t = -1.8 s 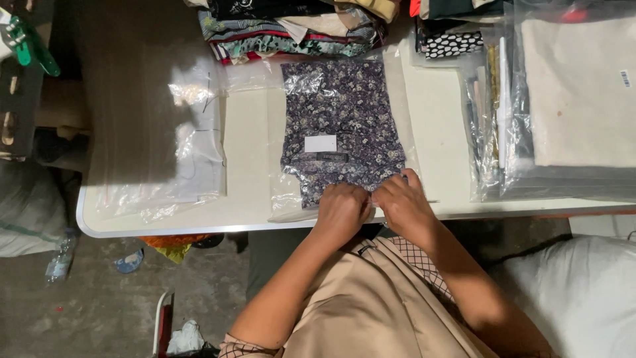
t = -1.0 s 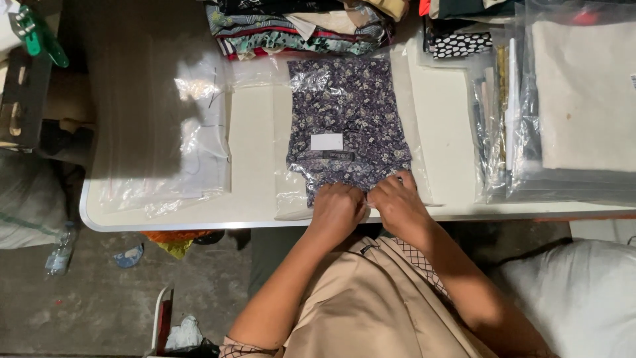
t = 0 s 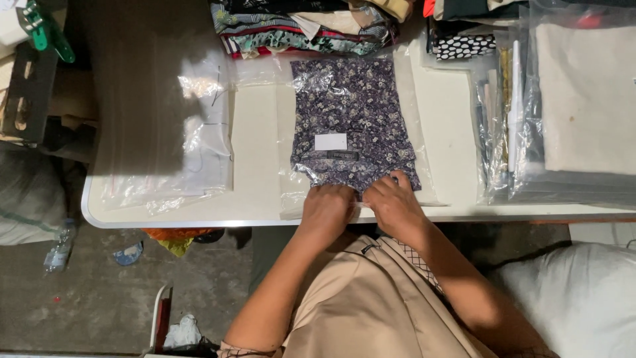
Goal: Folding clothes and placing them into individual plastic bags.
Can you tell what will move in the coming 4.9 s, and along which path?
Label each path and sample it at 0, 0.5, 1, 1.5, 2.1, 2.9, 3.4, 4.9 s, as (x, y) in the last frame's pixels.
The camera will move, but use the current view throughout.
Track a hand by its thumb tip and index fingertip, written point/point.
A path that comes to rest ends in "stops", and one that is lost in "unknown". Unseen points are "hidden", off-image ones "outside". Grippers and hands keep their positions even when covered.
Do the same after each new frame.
left hand: (349, 205)/(347, 201) (345, 204)/(340, 208) (336, 211)/(330, 207) (340, 209)/(334, 208) (333, 212)/(327, 212) (323, 216)/(319, 213) (316, 217)/(311, 214) (310, 219)/(302, 214)
right hand: (374, 202)/(369, 202) (363, 206)/(358, 206) (358, 208)/(356, 204) (357, 208)/(350, 208) (352, 209)/(345, 208) (340, 210)/(334, 210) (333, 217)/(330, 209) (329, 213)/(324, 211)

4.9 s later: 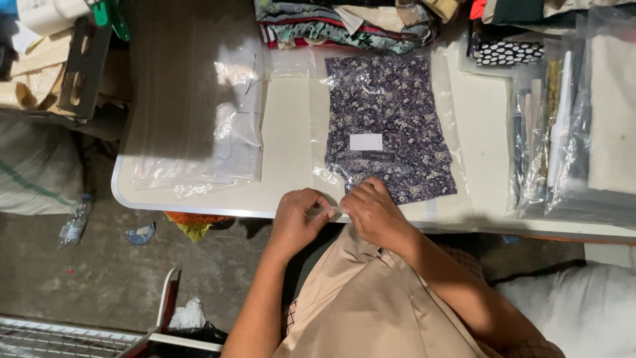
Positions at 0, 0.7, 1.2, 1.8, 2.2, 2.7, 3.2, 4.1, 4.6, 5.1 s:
purple floral garment in clear plastic bag: (387, 132) (383, 136) (380, 168) (376, 175) (460, 145) outside (633, 142) (617, 131) stops
folded maroon shirt with blue lettering: hidden outside outside outside outside outside outside outside outside (377, 167)
left hand: (330, 214)/(322, 208) (336, 221)/(330, 219) (397, 281)/(397, 276) (346, 107)/(326, 104) (388, 117)/(388, 107) (549, 139)/(532, 113) (473, 137)/(475, 120) outside (379, 5)/(374, 18) (319, 217)/(321, 206)
right hand: (350, 210)/(344, 207) (449, 217)/(448, 218) (463, 228)/(494, 213) (437, 216)/(436, 215) outside outside unknown

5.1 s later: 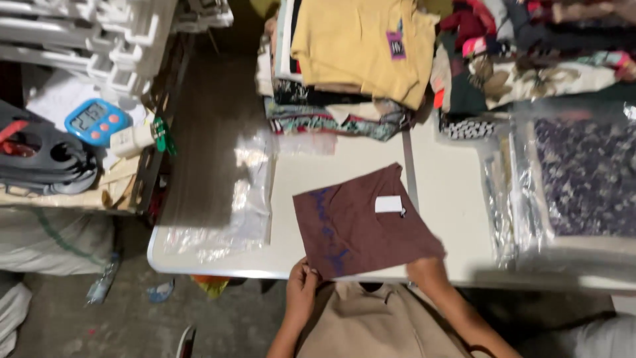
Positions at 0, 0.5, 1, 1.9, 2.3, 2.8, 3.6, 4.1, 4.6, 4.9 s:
folded maroon shirt with blue lettering: (363, 224) (351, 238) (354, 239) (397, 240) (403, 235) stops
clear zip bag marked 42: (219, 189) (219, 189) (219, 189) (260, 202) (281, 209) (352, 214) (330, 211) (304, 212) (305, 211) (310, 200)
left hand: (313, 270)/(315, 260) (310, 272)/(301, 250) (294, 256)/(287, 241) (316, 228)/(315, 225) (332, 240)/(322, 234) (277, 226)/(266, 209) (237, 197)/(234, 194) (364, 242)/(354, 224) (343, 235)/(344, 223) (299, 209)/(298, 203)
right hand: (413, 254)/(407, 248) (363, 235)/(362, 218) (376, 236)/(385, 215) (403, 232)/(418, 212) (344, 212)/(352, 199) (427, 223)/(428, 215) (405, 236)/(402, 229) (361, 227)/(362, 232) (361, 227)/(362, 233) (366, 225)/(366, 230)

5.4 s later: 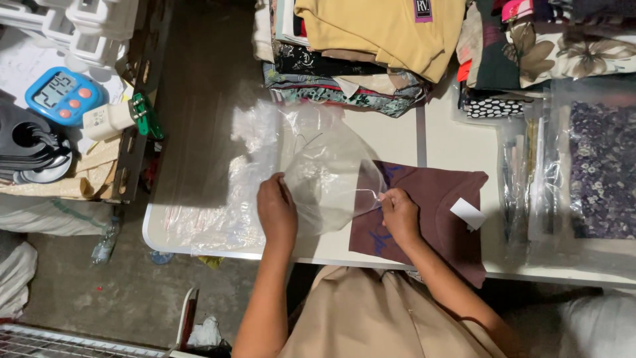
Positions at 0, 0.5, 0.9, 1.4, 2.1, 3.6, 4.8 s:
folded maroon shirt with blue lettering: (421, 217) (424, 218) (444, 212) (410, 223) (391, 212) (401, 234) (403, 236)
clear zip bag marked 42: (318, 174) (317, 179) (312, 190) (322, 191) (328, 172) (361, 176) (356, 176)
left hand: (283, 182)/(282, 176) (307, 187)/(307, 181) (343, 201)/(342, 195) (341, 196)/(343, 192) (363, 217)/(364, 204) (339, 244)/(328, 222) (342, 250)/(326, 221)
right hand: (383, 196)/(383, 200) (355, 230)/(368, 212) (424, 220)/(424, 191) (374, 238)/(356, 215) (357, 191)/(345, 179) (382, 201)/(441, 167) (361, 193)/(353, 183)

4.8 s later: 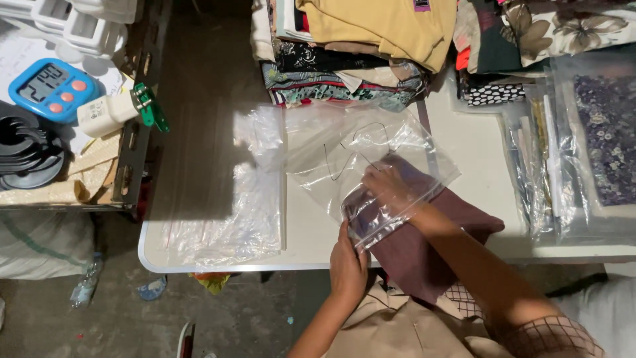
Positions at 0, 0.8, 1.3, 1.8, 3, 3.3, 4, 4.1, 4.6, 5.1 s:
folded maroon shirt with blue lettering: (422, 227) (427, 234) (419, 222) (410, 202) (409, 179) (411, 175) (403, 179) (406, 179) (403, 186) (404, 156)
clear zip bag marked 42: (370, 171) (408, 186) (410, 186) (410, 192) (415, 199) (419, 199) (408, 197) (409, 197) (406, 200) (406, 175)
left hand: (360, 249)/(342, 220) (364, 273)/(358, 234) (364, 275)/(349, 237) (365, 292)/(352, 249) (366, 306)/(357, 260) (356, 267)/(345, 234) (381, 161)/(363, 136) (376, 147)/(356, 121) (350, 140)/(329, 126) (335, 120)/(330, 103)
right hand: (371, 192)/(362, 183) (420, 198)/(448, 164) (392, 179)/(395, 171) (376, 175)/(386, 152) (384, 206)/(400, 175) (463, 331)/(438, 298) (414, 154)/(426, 132) (410, 143)/(423, 119) (433, 131)/(448, 120) (453, 109)/(457, 109)

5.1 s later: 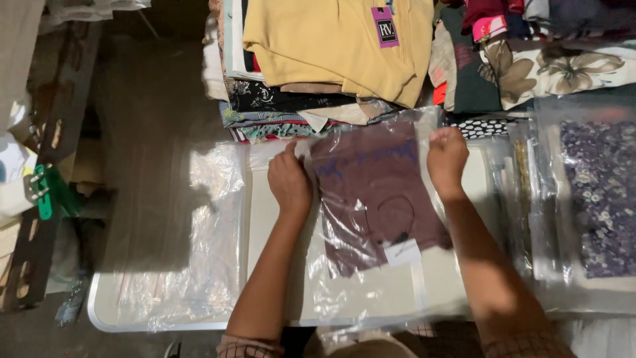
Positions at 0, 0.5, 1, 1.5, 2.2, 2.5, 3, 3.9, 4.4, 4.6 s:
folded maroon shirt with blue lettering: (378, 196) (367, 191) (366, 203) (363, 211) (363, 212) (366, 210) (363, 210) (368, 214) (372, 219) (372, 219)
clear zip bag marked 42: (380, 219) (370, 215) (368, 226) (362, 226) (359, 228) (361, 226) (360, 225) (364, 229) (370, 233) (369, 233)
left hand: (300, 159)/(294, 142) (365, 278)/(347, 243) (372, 326)/(361, 288) (327, 313)/(325, 298) (427, 300)/(423, 290) (431, 299)/(426, 292) (428, 299)/(425, 293) (420, 299)/(416, 297) (410, 304)/(407, 298) (409, 303)/(407, 299)
right hand: (434, 138)/(438, 138) (414, 241)/(429, 216) (421, 291)/(432, 268) (437, 300)/(437, 292) (438, 292)/(439, 287) (440, 293)/(439, 290) (438, 292)/(439, 290) (441, 301)/(436, 303) (431, 305)/(429, 299) (431, 301)/(423, 302)

